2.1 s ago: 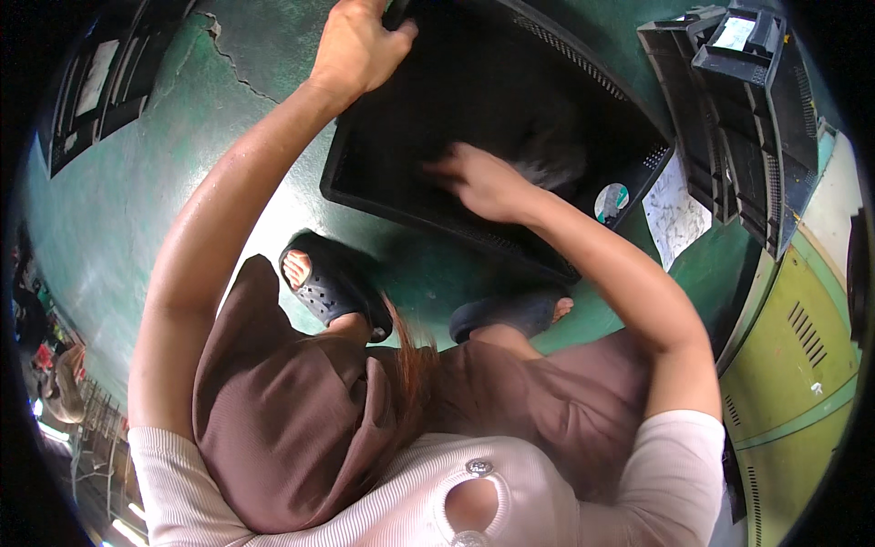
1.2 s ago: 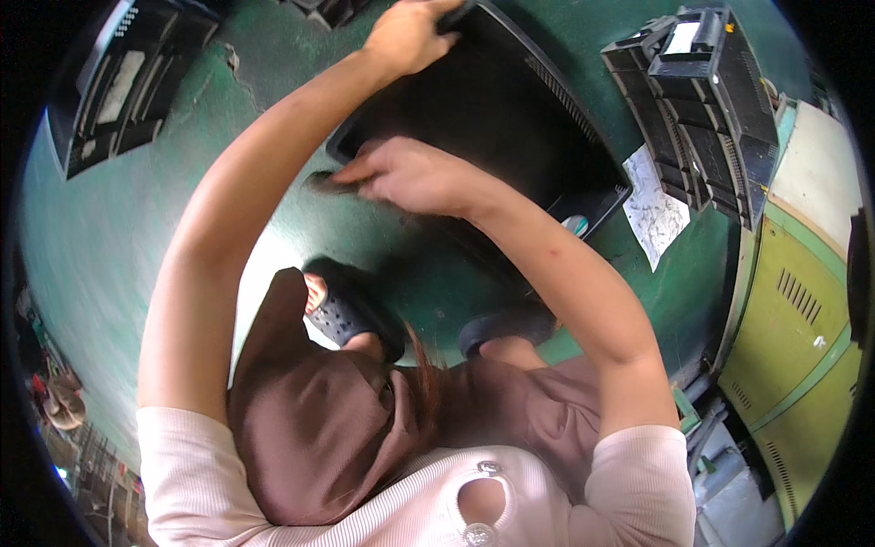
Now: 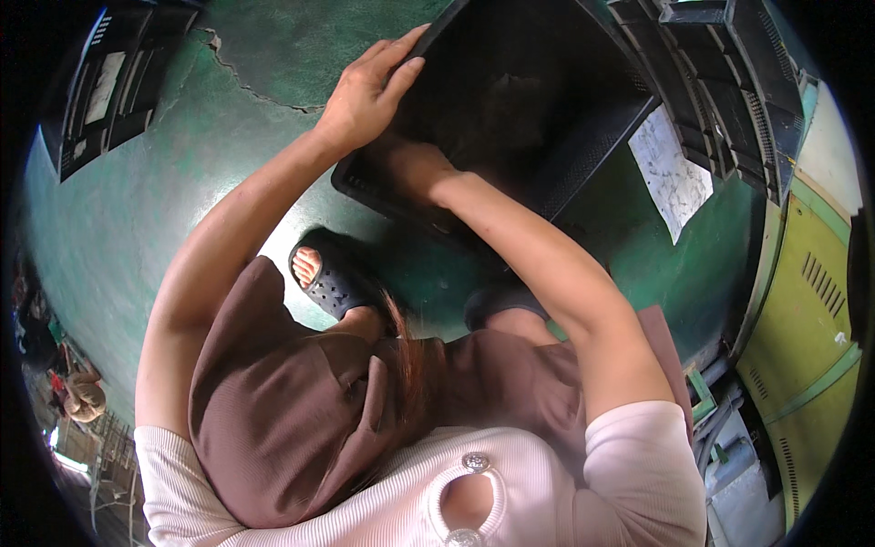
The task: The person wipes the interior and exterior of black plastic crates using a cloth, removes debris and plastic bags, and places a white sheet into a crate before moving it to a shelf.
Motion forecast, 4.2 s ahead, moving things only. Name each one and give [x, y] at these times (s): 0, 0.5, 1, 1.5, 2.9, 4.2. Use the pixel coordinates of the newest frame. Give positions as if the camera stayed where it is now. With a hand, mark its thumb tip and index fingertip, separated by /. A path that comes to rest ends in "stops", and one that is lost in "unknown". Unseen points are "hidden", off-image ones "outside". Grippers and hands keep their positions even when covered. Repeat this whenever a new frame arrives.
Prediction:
black plastic crate: [495, 116] [492, 115] [485, 123] [489, 123] [484, 127] [499, 71]
gray wiping cloth: [472, 126] [450, 150] [504, 166] [487, 137] [499, 138] [458, 82]
left hand: [418, 60]/[425, 22] [415, 66]/[420, 27] [419, 62]/[422, 27] [423, 63]/[428, 29] [427, 57]/[432, 22] [369, 24]/[349, 6]
right hand: [392, 172]/[390, 166] [374, 181]/[372, 180] [512, 136]/[482, 122] [392, 165]/[391, 157] [431, 167]/[435, 174] [386, 70]/[383, 73]

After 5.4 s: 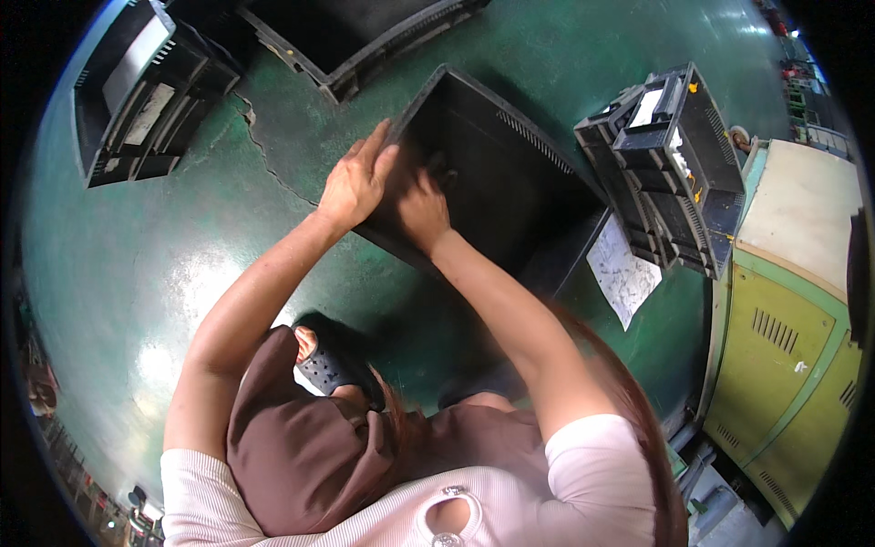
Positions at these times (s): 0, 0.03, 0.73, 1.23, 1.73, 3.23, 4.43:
black plastic crate: [481, 185] [485, 187] [472, 187] outside outside outside outside
gray wiping cloth: [435, 172] [436, 173] [540, 209] [689, 248] [643, 318] [555, 299] [555, 299]
black crate with yellow stains: [684, 164] [684, 164] [684, 164] [684, 164] [684, 164] [684, 164] [553, 152]
smudged white sheet: [622, 273] [622, 273] [622, 273] [622, 273] [622, 273] [620, 265] [637, 341]
left hand: [393, 151]/[386, 124] [394, 150]/[386, 123] [383, 175]/[366, 148] [321, 50]/[296, 58] [310, 19]/[291, 36] [636, 200]/[684, 189] [377, 80]/[359, 61]
right hand: [408, 197]/[408, 186] [404, 207]/[402, 198] [558, 230]/[557, 202] [685, 252]/[683, 236] [641, 325]/[640, 315] [605, 295]/[605, 290] [635, 211]/[663, 168]

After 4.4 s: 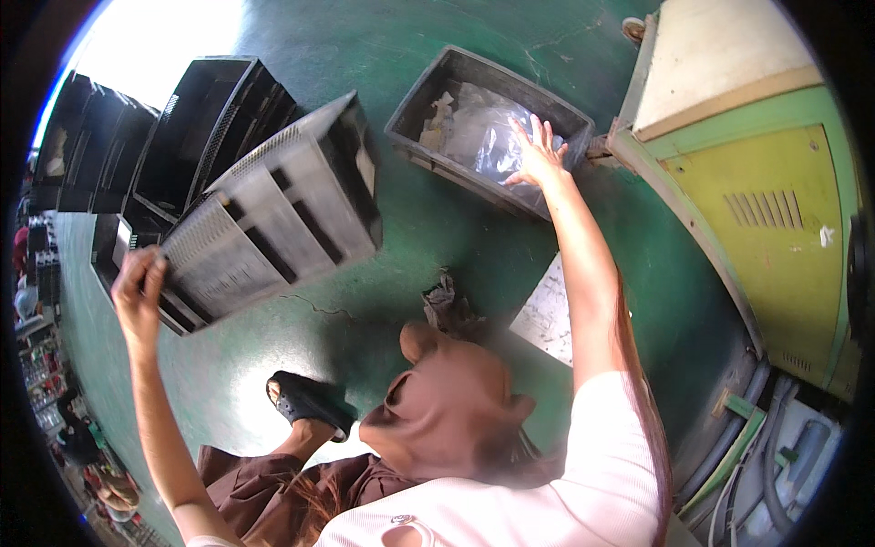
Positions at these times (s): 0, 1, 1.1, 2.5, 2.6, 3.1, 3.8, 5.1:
black crate with yellow stains: [273, 219] [341, 296] [339, 293] stops
clear plastic bag: [495, 134] [501, 128] [531, 120] [277, 294] [262, 302] [251, 309] [245, 322] [452, 173]
white paper scraps: hidden hidden [487, 125] [497, 140] [471, 152] [451, 195] [442, 174] [375, 324]
left hand: [160, 263]/[158, 256] [307, 357]/[303, 324] [310, 313]/[308, 283] [274, 310]/[271, 287] [261, 317]/[259, 295] [253, 321]/[249, 300] [254, 321]/[247, 307] [293, 337]/[288, 346]
right hand: [509, 179]/[512, 120] [512, 123]/[514, 111] [536, 114]/[536, 97] [500, 145]/[511, 143] [481, 154]/[485, 148] [458, 189]/[447, 169] [454, 162]/[444, 147] [375, 270]/[378, 262]

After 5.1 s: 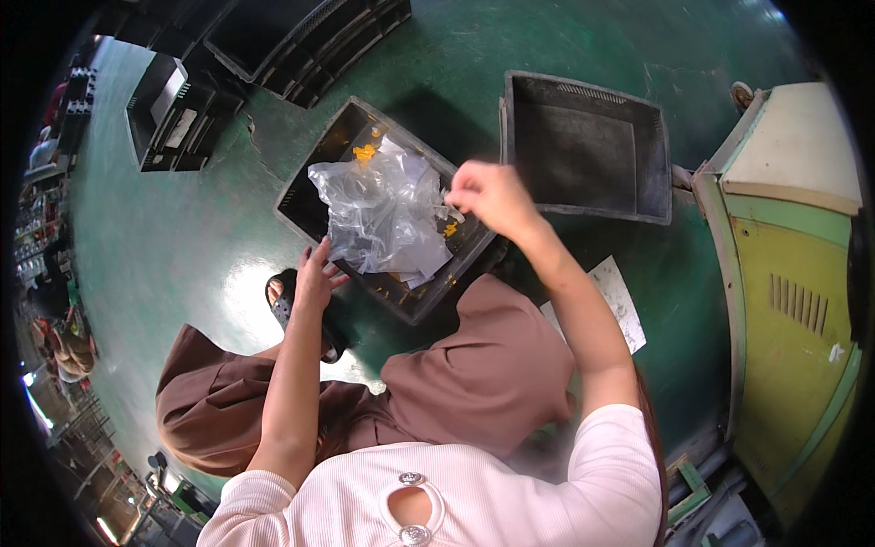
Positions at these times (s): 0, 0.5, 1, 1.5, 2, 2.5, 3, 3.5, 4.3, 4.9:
gray wiping cloth: hidden hidden [495, 267] [495, 267] [495, 267] [495, 267] [544, 233] [420, 97] [457, 132] [436, 137]
black crate with yellow stains: [386, 212] [396, 201] [409, 161] [563, 153] [593, 139] stops
dusty black plastic crate: [585, 148] [585, 148] [640, 177] [674, 81] [348, 151] [396, 161] [407, 162] [399, 160] [396, 171] [401, 169]
left hand: [324, 238]/[310, 247] [324, 223]/[320, 219] [335, 167]/[332, 163] [537, 133]/[512, 138] [251, 174]/[274, 184] [304, 156]/[296, 150] [303, 139]/[299, 130] [305, 131]/[300, 127] [309, 145]/[307, 136] [314, 141]/[314, 132]
right hand: [451, 199]/[456, 193] [637, 239]/[646, 227] [668, 169]/[674, 159] unknown

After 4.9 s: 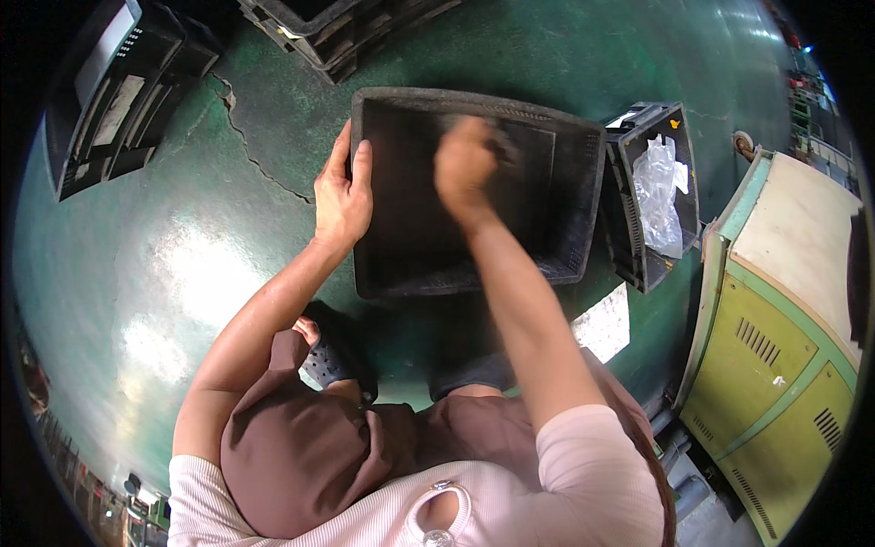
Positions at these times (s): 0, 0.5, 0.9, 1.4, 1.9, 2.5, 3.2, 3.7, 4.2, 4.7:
gray wiping cloth: [485, 139] [534, 145] [393, 241] [480, 244] [387, 224] [413, 127] [420, 124] [546, 152] [468, 134] [567, 164]
dusty black plastic crate: [476, 194] [480, 194] [474, 192] [468, 188] [467, 191] [464, 186] [470, 185] [478, 189] [481, 190] [504, 211]
right hand: [452, 133]/[464, 130] [538, 167]/[536, 151] [399, 255]/[388, 245] [479, 255]/[466, 246] [391, 232]/[378, 231] [412, 124]/[402, 112] [409, 131]/[407, 120] [533, 162]/[536, 139] [464, 148]/[460, 130] [528, 158]/[528, 150]

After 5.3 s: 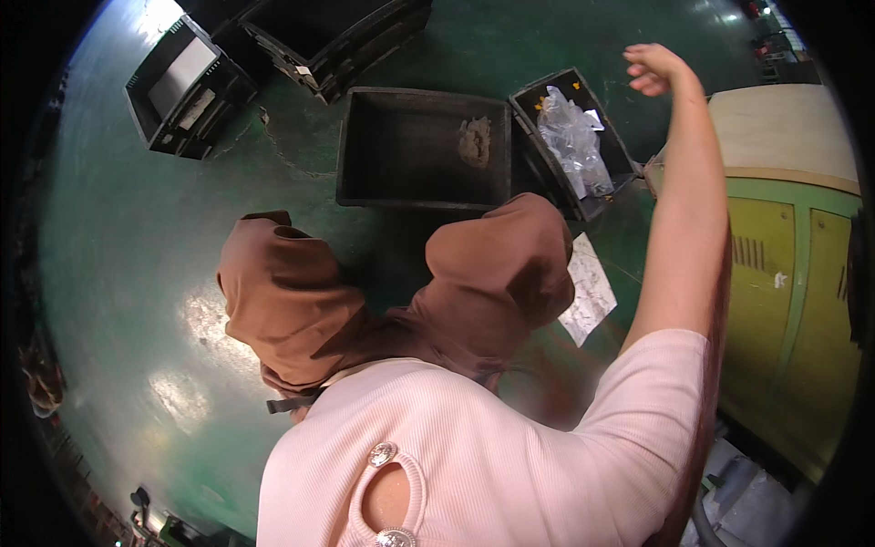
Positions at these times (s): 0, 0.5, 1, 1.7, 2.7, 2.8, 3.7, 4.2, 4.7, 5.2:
gray wiping cloth: [474, 141] [474, 141] [474, 141] [415, 189] [385, 165] [392, 162] [430, 125] [365, 77] [369, 97] [383, 73]
dusty black plastic crate: [425, 148] [425, 148] [425, 148] [461, 202] [428, 137] [427, 138] [432, 144] [433, 152] [436, 152] [405, 147]
right hand: [624, 54]/[626, 52] [744, 143]/[741, 143] [450, 184]/[457, 161] [401, 211]/[416, 179] [392, 197]/[386, 191] [402, 194]/[391, 186] [449, 151]/[452, 137] [384, 81]/[392, 79] [389, 86]/[397, 85] [391, 83]/[406, 83]

